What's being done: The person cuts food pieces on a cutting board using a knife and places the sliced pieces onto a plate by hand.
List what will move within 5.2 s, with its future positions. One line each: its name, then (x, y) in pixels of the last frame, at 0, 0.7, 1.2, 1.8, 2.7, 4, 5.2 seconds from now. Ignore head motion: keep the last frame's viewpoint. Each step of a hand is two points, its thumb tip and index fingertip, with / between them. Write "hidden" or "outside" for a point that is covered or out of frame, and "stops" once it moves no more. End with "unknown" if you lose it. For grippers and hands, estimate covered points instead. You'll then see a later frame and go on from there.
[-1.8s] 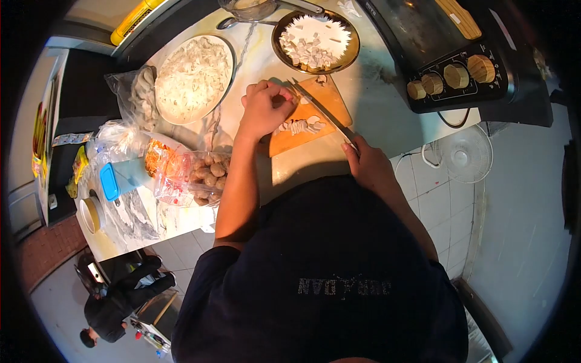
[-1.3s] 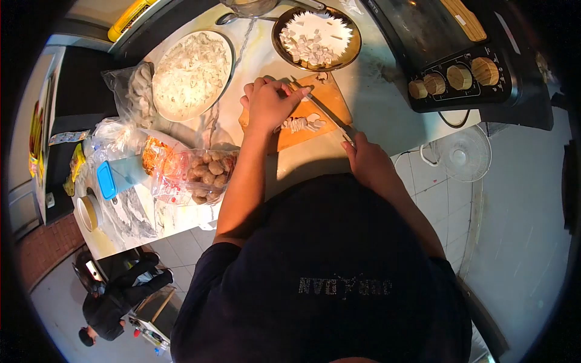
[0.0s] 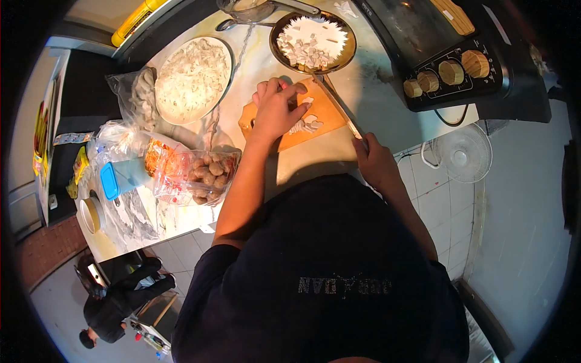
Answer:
long kitchen knife: (341, 110) (346, 109) (351, 109) (353, 105) (340, 107) (337, 110) (324, 111)
pale meatball slice: (307, 100) (307, 99) (307, 93) (292, 51) hidden hidden hidden
pale meatball slice: (310, 119) (310, 119) (310, 119) (310, 119) (310, 119) (304, 97) (304, 96)
left hand: (307, 104)/(302, 94) (307, 103)/(303, 97) (307, 97)/(301, 94) (292, 53)/(286, 50) (288, 102)/(285, 97) (298, 98)/(295, 90) (306, 92)/(286, 95)
right hand: (355, 138)/(365, 144) (360, 138)/(370, 145) (362, 137)/(370, 142) (365, 137)/(373, 141) (354, 142)/(366, 145) (351, 142)/(361, 144) (341, 140)/(354, 143)

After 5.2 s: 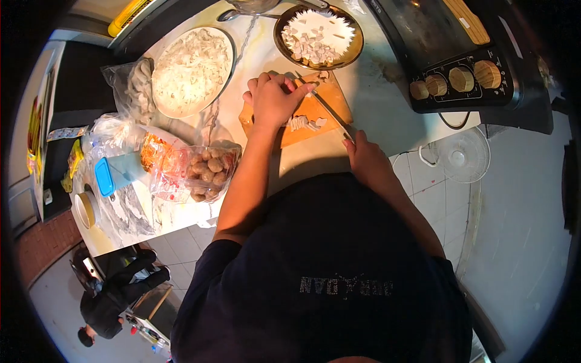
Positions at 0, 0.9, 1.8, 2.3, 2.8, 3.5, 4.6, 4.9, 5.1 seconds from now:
long kitchen knife: (328, 108) (341, 104) (352, 106) (357, 106) (346, 106) (347, 106) (326, 109) stops
pale meatball slice: (308, 93) (310, 95) (311, 95) (304, 43) hidden hidden hidden hidden hidden
pale meatball slice: hidden hidden hidden hidden (293, 115) (290, 116) (301, 98) stops
left hand: (310, 88)/(289, 91) (310, 101)/(304, 89) (310, 101)/(305, 92) (305, 47)/(298, 37) (288, 121)/(285, 113) (284, 115)/(282, 110) (296, 105)/(289, 95) (295, 90)/(284, 92) (305, 91)/(286, 96)
right hand: (345, 139)/(357, 142) (359, 136)/(364, 141) (367, 138)/(371, 144) (370, 137)/(375, 145) (363, 135)/(368, 143) (364, 137)/(368, 142) (346, 144)/(352, 145) stops

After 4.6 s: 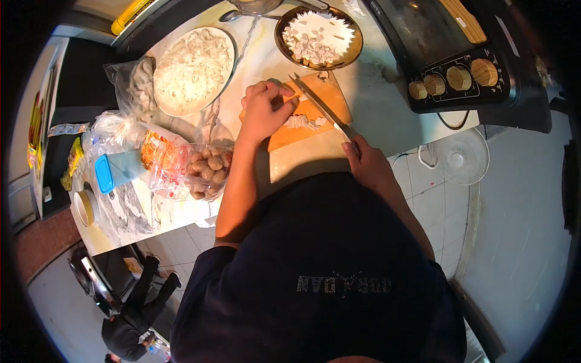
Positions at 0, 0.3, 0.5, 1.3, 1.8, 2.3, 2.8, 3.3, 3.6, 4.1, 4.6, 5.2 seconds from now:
long kitchen knife: (325, 109) (322, 110) (322, 109) (321, 106) (338, 100) (343, 100) (349, 101) (361, 102) (356, 102) (367, 103) (374, 111) (357, 112)
pale meatball slice: (320, 122) (320, 122) (320, 122) (320, 122) (320, 122) (320, 122) (320, 122) (320, 122) (320, 122) (320, 122) (341, 140) (313, 96)
left hand: (295, 104)/(289, 94) (295, 90)/(284, 91) (305, 90)/(286, 95) (301, 105)/(295, 97) (305, 103)/(299, 94) (306, 102)/(304, 95) (307, 99)/(304, 93) (307, 76)/(298, 67) (303, 103)/(297, 96) (319, 66)/(313, 54) (336, 144)/(339, 135) (312, 105)/(309, 88)
right hand: (345, 143)/(352, 145) (344, 142)/(350, 143) (343, 141)/(352, 143) (344, 137)/(354, 141) (356, 130)/(362, 134) (360, 131)/(366, 135) (363, 133)/(370, 139) (374, 134)/(378, 141) (370, 132)/(374, 140) (378, 134)/(381, 141) (383, 143)/(386, 151) (367, 139)/(372, 143)

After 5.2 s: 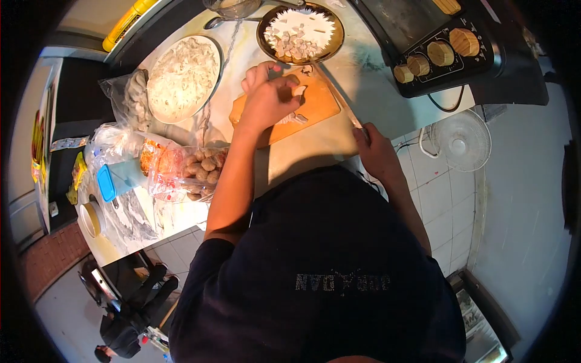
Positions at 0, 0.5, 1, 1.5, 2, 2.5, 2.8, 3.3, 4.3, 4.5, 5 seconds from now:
long kitchen knife: (343, 102) (315, 99) (315, 101) (316, 98) (317, 96) (339, 91) (337, 93) (348, 88) (341, 92) (341, 93) (330, 98)
pale meatball slice: (299, 91) (293, 92) (297, 92) (297, 93) (296, 93) (301, 91) (301, 91) (289, 37) hidden hidden hidden
left hand: (297, 99)/(293, 83) (286, 83)/(276, 84) (297, 83)/(281, 87) (295, 85)/(279, 87) (296, 99)/(288, 90) (301, 95)/(300, 87) (300, 94)/(298, 88) (291, 43)/(281, 36) (293, 105)/(294, 99) (287, 94)/(285, 89) (286, 105)/(279, 97)
right hand: (356, 127)/(362, 131) (335, 128)/(342, 130) (336, 128)/(346, 129) unknown

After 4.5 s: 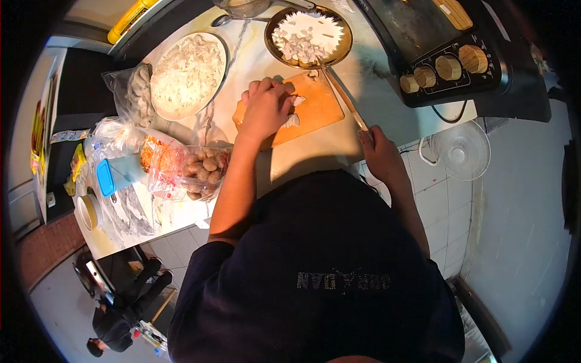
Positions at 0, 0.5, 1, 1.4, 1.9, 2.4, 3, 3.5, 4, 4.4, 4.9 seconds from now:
long kitchen knife: (346, 100) (334, 104) (329, 106) (317, 106) (316, 106) (315, 106) (315, 106) (315, 105) (336, 100) (335, 101) (346, 99)
pale meatball slice: (296, 99) (292, 100) (284, 92) (289, 93) (291, 93) (290, 94) (290, 94) (292, 94) (295, 90) (293, 92) (287, 53)
left hand: (293, 97)/(290, 93) (290, 109)/(284, 100) (285, 100)/(275, 92) (277, 97)/(273, 90) (289, 82)/(272, 89) (289, 85)/(273, 91) (290, 85)/(272, 91) (292, 101)/(284, 93) (296, 97)/(291, 85) (296, 97)/(287, 88) (290, 58)/(278, 50)
right hand: (361, 129)/(369, 137) (353, 134)/(360, 138) (352, 138)/(360, 140) (341, 136)/(349, 135) (340, 133)/(350, 133) (338, 133)/(348, 133) (334, 135)/(347, 134) (338, 137)/(349, 137) (355, 130)/(363, 136) (352, 129)/(360, 133) (360, 126)/(369, 132)

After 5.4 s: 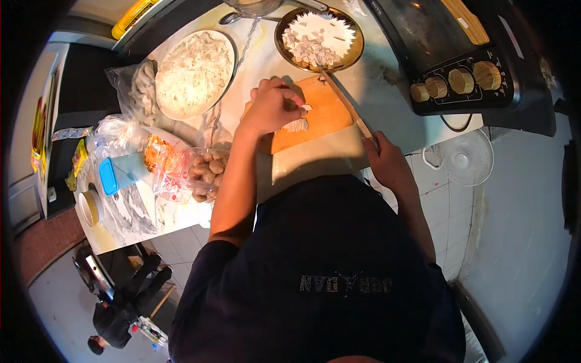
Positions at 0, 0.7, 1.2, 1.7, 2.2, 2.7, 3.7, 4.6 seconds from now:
long kitchen knife: (349, 106) (324, 115) (322, 117) (321, 113) (328, 109) (341, 102) (353, 97) (345, 102)
pale meatball slice: (305, 108) (301, 105) (302, 104) (299, 101) (303, 100) (302, 99) (305, 48) hidden
left hand: (301, 111)/(298, 101) (293, 101)/(282, 100) (303, 95)/(285, 100) (297, 98)/(287, 98) (301, 106)/(295, 97) (305, 105)/(300, 95) (304, 51)/(296, 42) (302, 130)/(304, 117)
right hand: (365, 137)/(372, 142) (345, 148)/(354, 144) (343, 150)/(354, 149) (339, 144)/(351, 143) (346, 142)/(355, 141) (359, 134)/(365, 138) (370, 134)/(375, 137) (363, 135)/(370, 135)

